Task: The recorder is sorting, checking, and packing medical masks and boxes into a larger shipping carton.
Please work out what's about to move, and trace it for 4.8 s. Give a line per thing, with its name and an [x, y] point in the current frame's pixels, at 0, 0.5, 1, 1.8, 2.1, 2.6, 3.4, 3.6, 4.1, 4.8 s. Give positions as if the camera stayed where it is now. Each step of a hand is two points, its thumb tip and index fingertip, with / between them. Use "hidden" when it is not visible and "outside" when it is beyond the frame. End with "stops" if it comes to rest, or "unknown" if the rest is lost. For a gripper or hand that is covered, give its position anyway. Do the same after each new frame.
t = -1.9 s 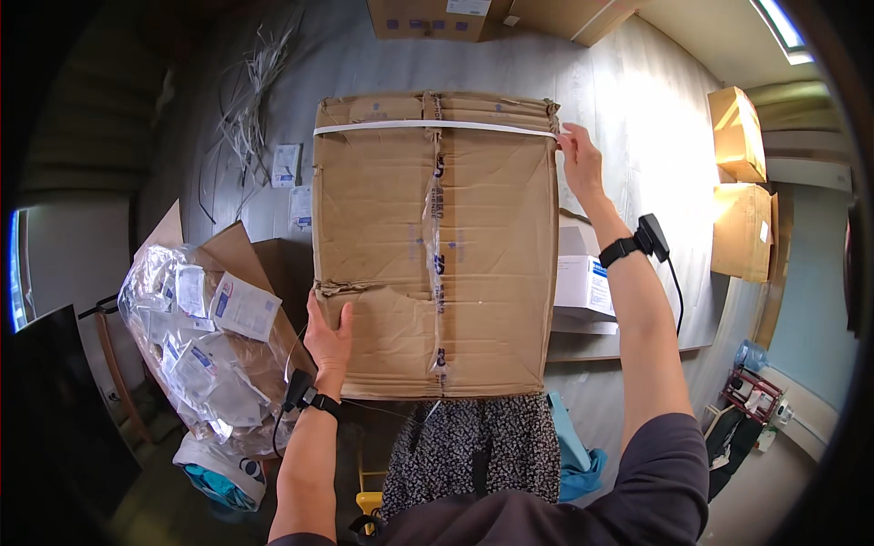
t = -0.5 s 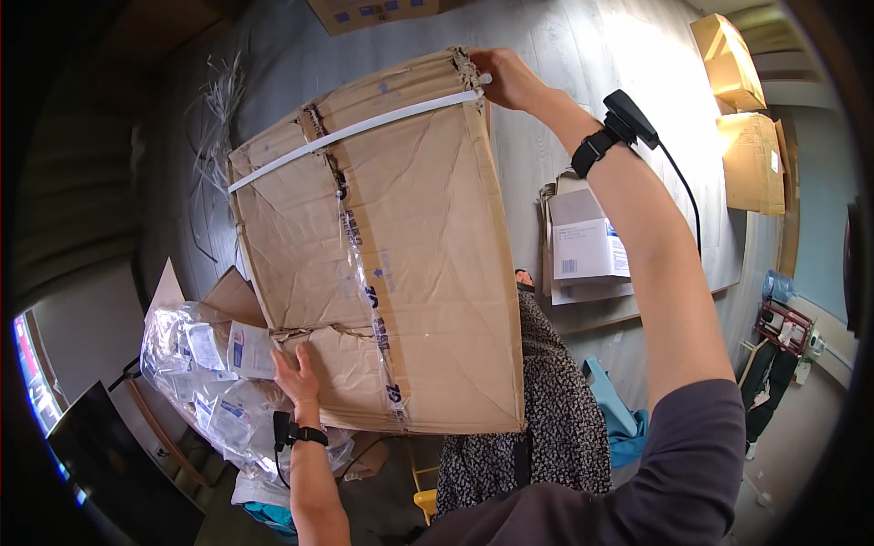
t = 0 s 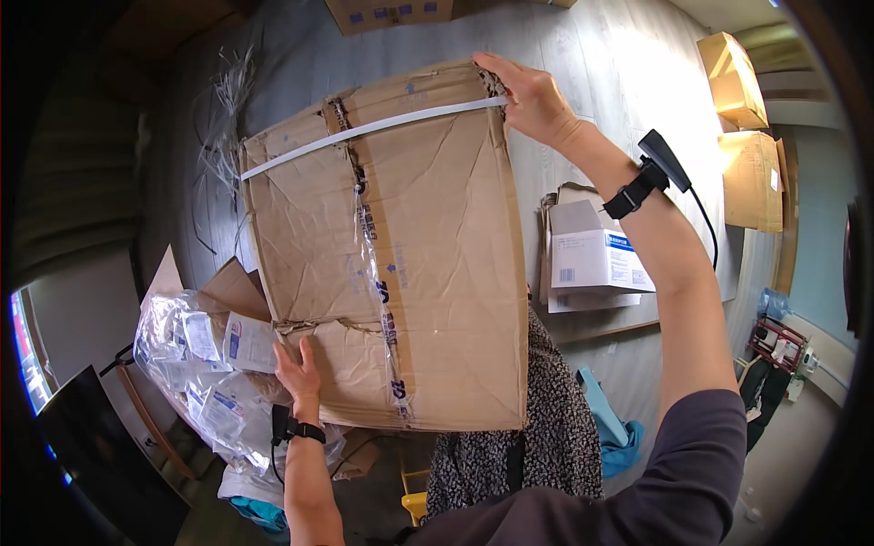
large brown cardboard carton: [386, 257] [410, 263] [425, 268] [424, 293] [429, 297] [402, 275] [386, 277] [394, 273] [428, 248] [433, 253]
white plastic packing strap: [371, 126] [389, 128] [345, 122] hidden hidden [323, 102] [358, 63] [406, 62] [422, 75] [412, 74]
left hand: [303, 340]/[275, 339] [342, 331]/[319, 331] [355, 322]/[326, 310] [355, 320]/[324, 311] [358, 318]/[327, 307] [360, 326]/[325, 314] [358, 326]/[323, 312] [357, 328]/[323, 316] [357, 326]/[326, 313] [350, 330]/[324, 320]
right hand: [510, 93]/[479, 57] [484, 89]/[471, 74] [330, 140]/[313, 120] [299, 136]/[297, 125] [307, 133]/[304, 124] [299, 136]/[293, 125] [334, 72]/[328, 71] [403, 34]/[396, 27] [540, 100]/[540, 91] [536, 68]/[536, 56]

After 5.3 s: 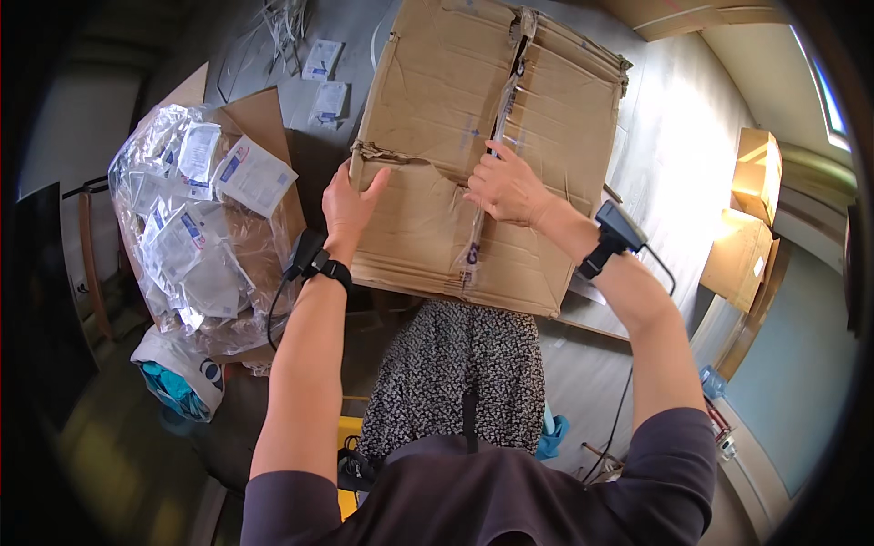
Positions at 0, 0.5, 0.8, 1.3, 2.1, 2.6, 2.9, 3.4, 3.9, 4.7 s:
large brown cardboard carton: [489, 157] [485, 162] [478, 177] [469, 185] [482, 181] [485, 169] [479, 159] [486, 171] [479, 159] [464, 153]
left hand: [385, 173]/[355, 161] [423, 181]/[412, 148] [484, 213]/[485, 181] [479, 212]/[475, 193] [341, 184]/[332, 129] [358, 166]/[340, 120] [482, 150]/[455, 94] [459, 142]/[460, 84] [385, 144]/[353, 94] [405, 130]/[360, 114]
right hand: [469, 197]/[481, 189] [495, 195]/[502, 191] [500, 194]/[507, 193] [553, 232]/[541, 209] [606, 237]/[582, 201] [591, 242]/[593, 174] [562, 245]/[569, 174] [568, 250]/[598, 182] [494, 236]/[509, 187] [518, 23]/[524, 25]

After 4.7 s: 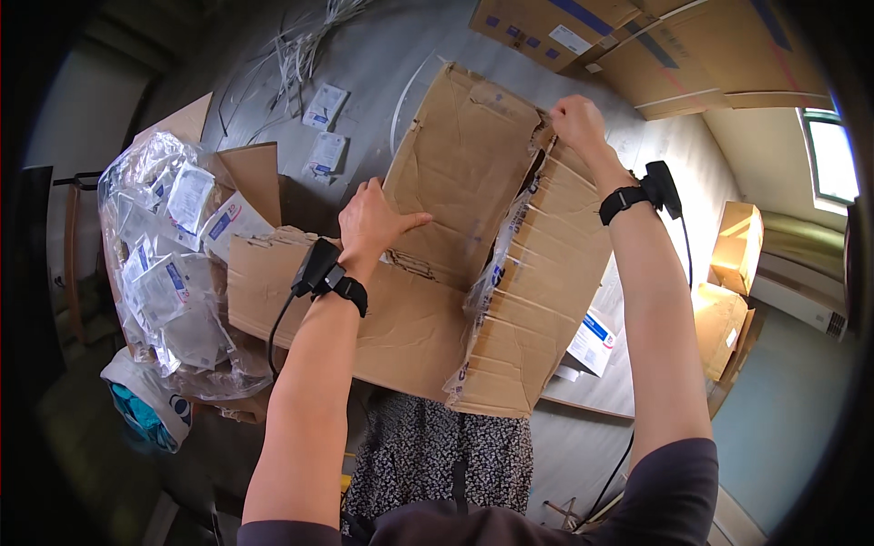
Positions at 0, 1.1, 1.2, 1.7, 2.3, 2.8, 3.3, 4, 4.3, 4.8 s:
large brown cardboard carton: [478, 248] [484, 247] [477, 247] [478, 250] [474, 258] [500, 288] [489, 310] [491, 267] [490, 257] [504, 297]
left hand: [424, 219]/[377, 189] [426, 222]/[381, 186] [424, 223]/[376, 186] [418, 219]/[371, 187] [422, 197]/[373, 154] [477, 256]/[444, 249] [422, 460]/[414, 402] [396, 379]/[401, 370] [484, 234]/[477, 181] [433, 194]/[481, 151]
right hand: [553, 111]/[557, 113] [555, 119]/[566, 121] [553, 111]/[562, 111] [644, 98]/[636, 105] [566, 364]/[558, 340] [552, 402]/[570, 398] [548, 386]/[586, 344] [511, 382]/[568, 358] [504, 390]/[565, 362] [506, 402]/[570, 372]

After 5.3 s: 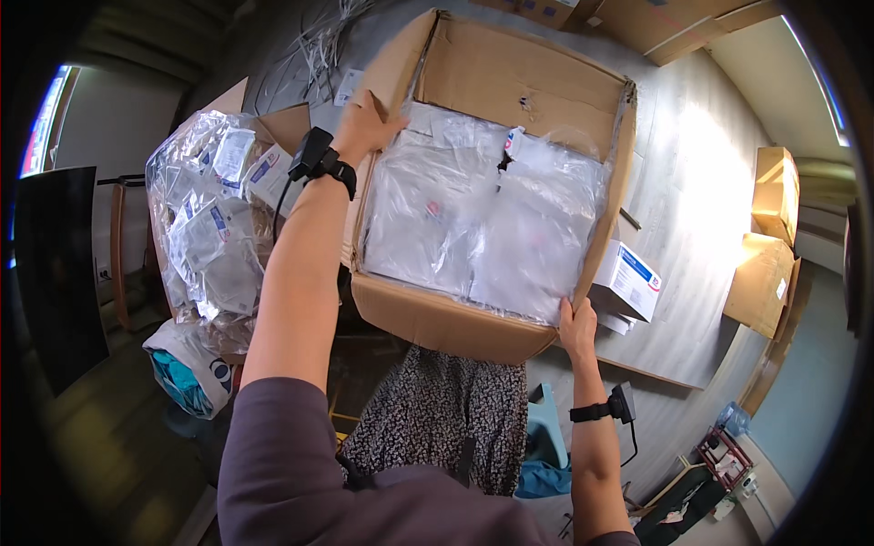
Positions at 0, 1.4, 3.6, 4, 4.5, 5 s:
clear plastic liner bag: [481, 216] [482, 212] [528, 203] [531, 250] [498, 239] [490, 187]
left hand: [405, 117]/[369, 91] [387, 198]/[349, 186] [496, 249]/[499, 222] [468, 388]/[437, 381] [371, 339]/[342, 299] [351, 266]/[362, 259]
right hand: [564, 297]/[574, 305] [553, 122]/[545, 126] [577, 269]/[586, 243] [631, 385]/[624, 380] [567, 397]/[575, 392] [532, 337]/[541, 312]

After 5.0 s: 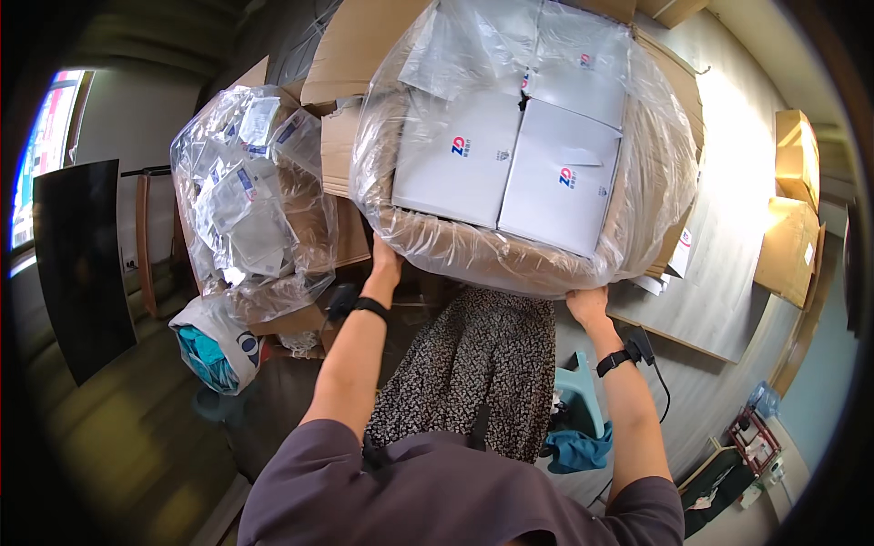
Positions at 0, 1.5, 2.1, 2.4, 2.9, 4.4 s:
clear plastic liner bag: [519, 143] [533, 124] [521, 99] [527, 96] [525, 114] [521, 117]
left hand: [384, 218]/[395, 213] [445, 80]/[460, 92] outside [406, 20]/[399, 18] outside [361, 62]/[356, 59]
right hand: [568, 292]/[577, 267] [695, 41]/[680, 38] [731, 45]/[718, 41] [660, 65]/[668, 55] [618, 12]/[615, 2] [680, 173]/[686, 158]

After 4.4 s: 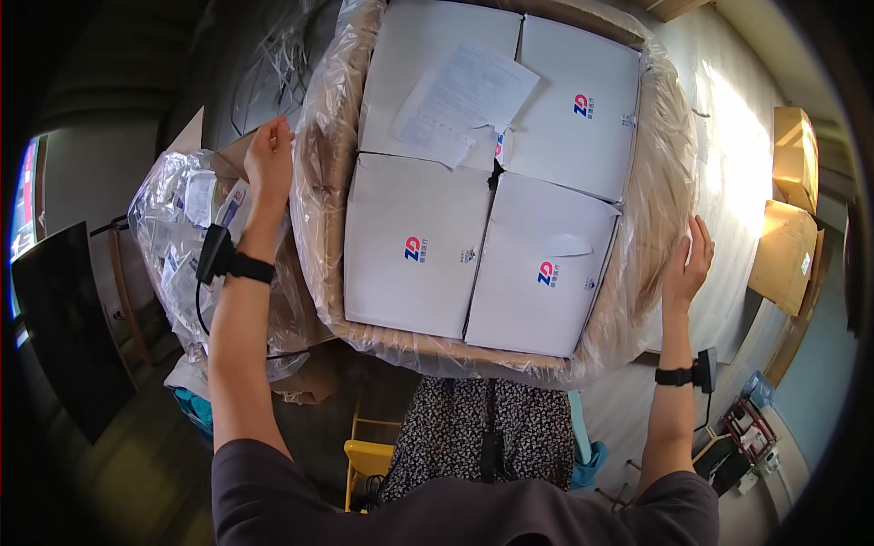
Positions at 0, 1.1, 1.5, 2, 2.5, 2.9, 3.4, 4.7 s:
white mask box with ZD logo: [417, 246] [417, 246] [422, 236] [415, 233] [414, 226] [428, 259] [382, 396] [437, 419]
left hand: [286, 125]/[283, 119] [377, 276]/[355, 258] [403, 276]/[360, 248] [393, 293]/[421, 243] [381, 286]/[381, 280] [380, 333]/[378, 330] [304, 467]/[309, 466] [399, 418]/[392, 388]
right hand: [684, 237]/[694, 219] [590, 338]/[604, 323] [469, 315]/[466, 303] [446, 311]/[470, 293] [479, 344]/[477, 324] [501, 343]/[490, 327] [528, 290]/[497, 246] [477, 431]/[477, 422]

